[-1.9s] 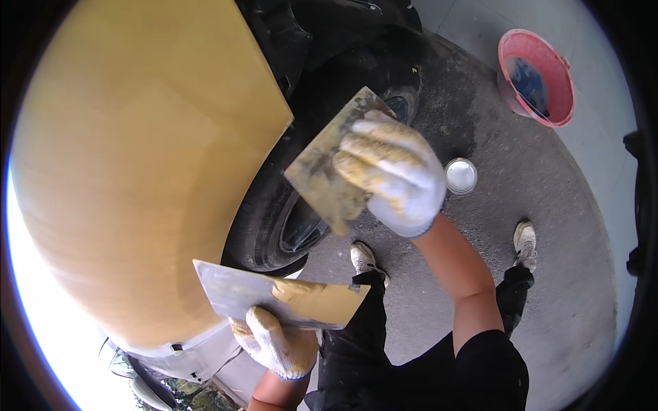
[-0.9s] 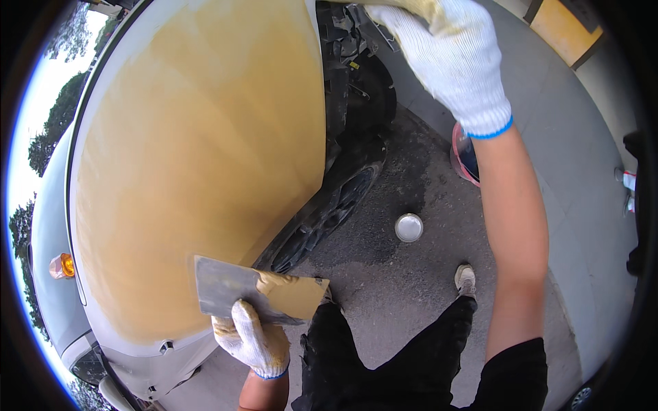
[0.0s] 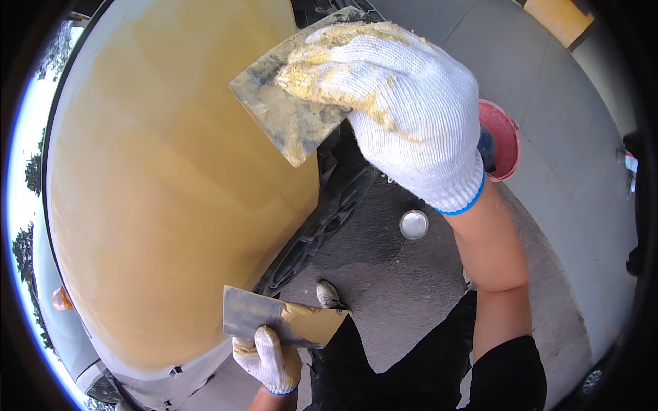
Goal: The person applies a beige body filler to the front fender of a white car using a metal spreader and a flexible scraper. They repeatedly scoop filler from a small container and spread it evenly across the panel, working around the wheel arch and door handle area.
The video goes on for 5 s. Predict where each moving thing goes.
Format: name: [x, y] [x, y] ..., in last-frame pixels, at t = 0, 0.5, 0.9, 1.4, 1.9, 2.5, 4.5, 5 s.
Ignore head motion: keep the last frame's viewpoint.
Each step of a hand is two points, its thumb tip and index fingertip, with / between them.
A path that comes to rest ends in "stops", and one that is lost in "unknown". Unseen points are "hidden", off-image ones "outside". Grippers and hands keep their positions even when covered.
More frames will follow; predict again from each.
metal putty plate with beige filler: [283, 319] [278, 326] [264, 333] [269, 311] [279, 331] [280, 348] [314, 322] [311, 324]
filler-stained flexible scraper: [303, 84] [311, 180] [299, 203] [342, 233] [425, 118] outside [370, 291] [414, 223]
left hand: [257, 332]/[247, 306] [255, 337]/[247, 317] [255, 340]/[251, 327] [257, 324]/[244, 301] [251, 340]/[251, 317] [252, 356]/[255, 328] [287, 322]/[292, 310] [276, 323]/[286, 301]
right hand: [351, 96]/[308, 82] [314, 215]/[289, 203] [293, 245]/[282, 226] [338, 246]/[338, 234] [440, 114]/[425, 80] outside [377, 281]/[353, 264] [414, 241]/[407, 219]

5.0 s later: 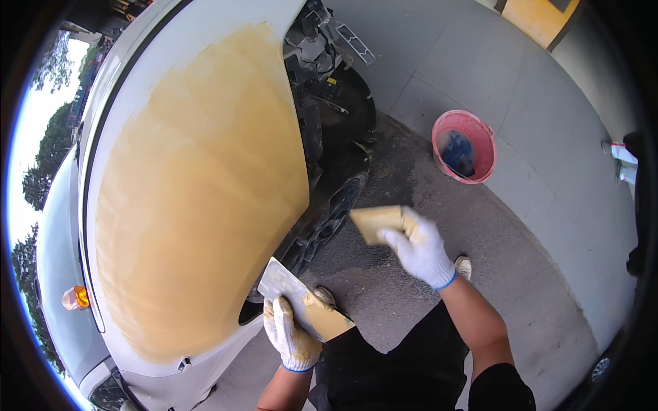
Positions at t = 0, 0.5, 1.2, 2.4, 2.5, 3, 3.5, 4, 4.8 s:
metal putty plate with beige filler: [304, 301] [289, 304] [190, 362] outside outside [227, 366] [244, 369] [257, 366] [263, 362]
filler-stained flexible scraper: [380, 224] [344, 109] [226, 340] outside outside [273, 356] [254, 351] [199, 344] [214, 340]
left hand: [278, 299]/[285, 285] [273, 313]/[271, 297] [185, 373]/[167, 341] outside outside/[214, 405] [232, 374]/[218, 364] [240, 379]/[232, 370] [251, 374]/[246, 365] [257, 370]/[251, 362]
right hand: [381, 238]/[376, 222] [366, 99]/[339, 91] [285, 339]/[212, 357] outside/[292, 403] outside/[294, 404] [286, 366]/[270, 363] [264, 348]/[246, 355] [211, 342]/[200, 347] [228, 340]/[216, 345]

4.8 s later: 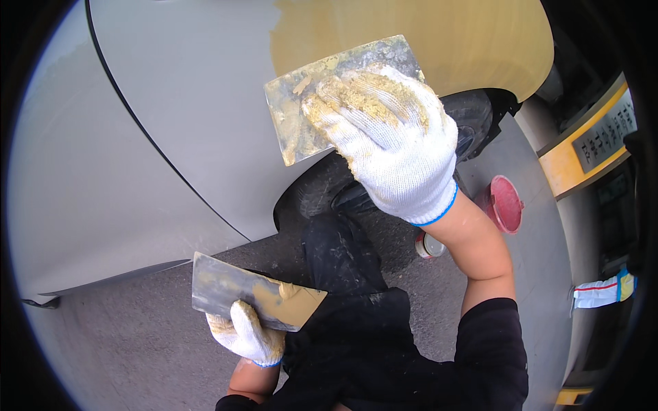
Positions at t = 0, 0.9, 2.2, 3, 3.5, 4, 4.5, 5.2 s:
metal putty plate with beige filler: [256, 294] [260, 292] [274, 286] [273, 285] [280, 281] [282, 281] [278, 281] [274, 275]
filler-stained flexible scraper: [344, 99] [351, 152] [346, 65] [360, 146] [411, 56] outside [366, 78] [382, 139]
left hand: [230, 304]/[216, 282] [235, 300]/[222, 278] [250, 294]/[237, 269] [253, 295]/[238, 269] [260, 287]/[244, 262] [261, 287]/[245, 264] [258, 286]/[246, 264] [247, 283]/[233, 256]
right hand: [352, 136]/[322, 114] [352, 184]/[332, 170] [370, 98]/[334, 69] [363, 174]/[347, 160] [456, 81]/[418, 47] outside [395, 122]/[357, 90] [384, 162]/[370, 149]

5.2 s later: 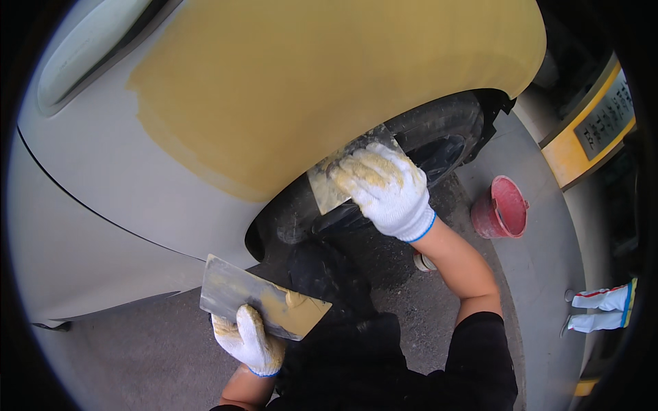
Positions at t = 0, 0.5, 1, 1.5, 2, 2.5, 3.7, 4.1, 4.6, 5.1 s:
metal putty plate with beige filler: [261, 300] [260, 232] [173, 231] [229, 251] [243, 253] [249, 251] [127, 244] [187, 277] [192, 269] [211, 266]
filler-stained flexible scraper: [355, 169] [365, 217] [390, 161] outside [372, 63] [387, 139] outside hidden hidden outside
left hand: [237, 308]/[227, 285] [235, 246]/[221, 218] [139, 258]/[143, 228] [196, 266]/[191, 233] [212, 268]/[205, 234] [218, 265]/[213, 233] [98, 272]/[105, 239] [156, 293]/[158, 256] [166, 282]/[168, 248] [183, 279]/[185, 245]
right hand: [359, 190]/[343, 180] [377, 226]/[366, 209] [423, 181]/[374, 173] outside [411, 93]/[360, 70] [392, 176]/[368, 152] outside unknown

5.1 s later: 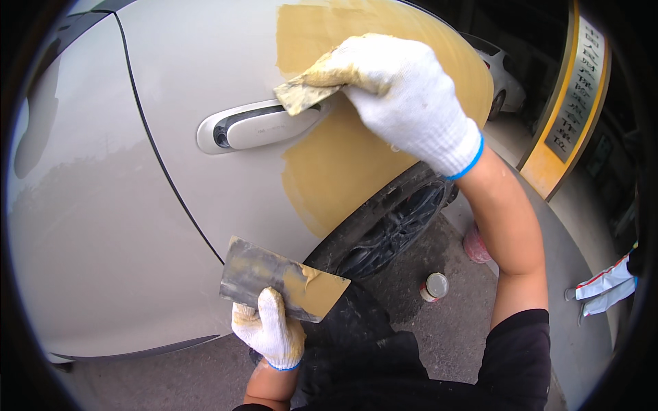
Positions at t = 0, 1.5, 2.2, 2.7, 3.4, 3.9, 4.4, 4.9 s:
metal putty plate with beige filler: [281, 281] [295, 284] [295, 286] [294, 264] [334, 140] [312, 238] [323, 268] [330, 291]
filler-stained flexible scraper: [314, 88] [355, 94] [367, 101] [381, 153] [423, 157] [368, 67] [364, 88] [375, 135]
left hand: [260, 291]/[257, 269] [275, 293]/[268, 272] [272, 296]/[267, 275] [269, 274]/[267, 253] [333, 151]/[318, 144] [278, 233]/[280, 235] [297, 264]/[298, 267] [309, 289]/[303, 286]
right hand: [355, 75]/[325, 61] [384, 85]/[359, 80] [398, 104]/[372, 93] [421, 151]/[397, 139] [456, 184]/[427, 171] [391, 64]/[372, 57] [388, 94]/[362, 84] [388, 159]/[368, 140]

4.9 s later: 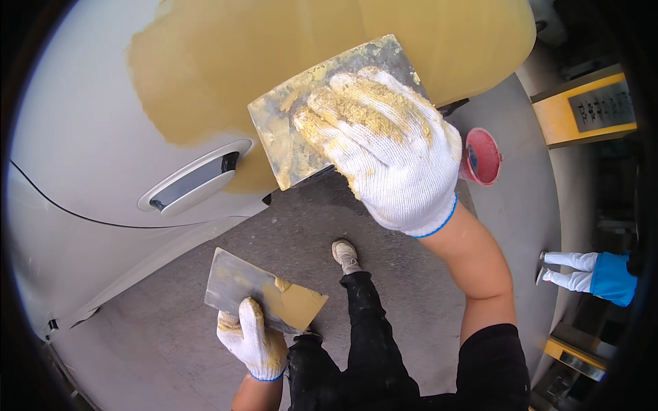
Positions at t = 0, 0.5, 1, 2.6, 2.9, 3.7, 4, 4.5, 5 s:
metal putty plate with beige filler: [263, 294] [262, 298] [266, 294] [257, 300] [259, 296] [267, 293] [272, 294] [307, 281] [265, 295]
filler-stained flexible scraper: [334, 109] [330, 148] [330, 160] [281, 100] [302, 123] [327, 158] [334, 172] [398, 276] [415, 293]
left hand: [242, 301]/[239, 283] [244, 303]/[244, 292] [252, 300]/[248, 287] [241, 308]/[239, 292] [242, 306]/[240, 291] [251, 301]/[245, 288] [251, 301]/[247, 289] [287, 293]/[273, 268] [262, 328]/[250, 299]
right hand: [349, 154]/[318, 124] [329, 188]/[312, 166] [326, 188]/[318, 175] [309, 133]/[271, 102] [316, 156]/[287, 136] [325, 194]/[310, 177] [329, 196]/[324, 180] [391, 283]/[388, 263] [440, 310]/[405, 327]

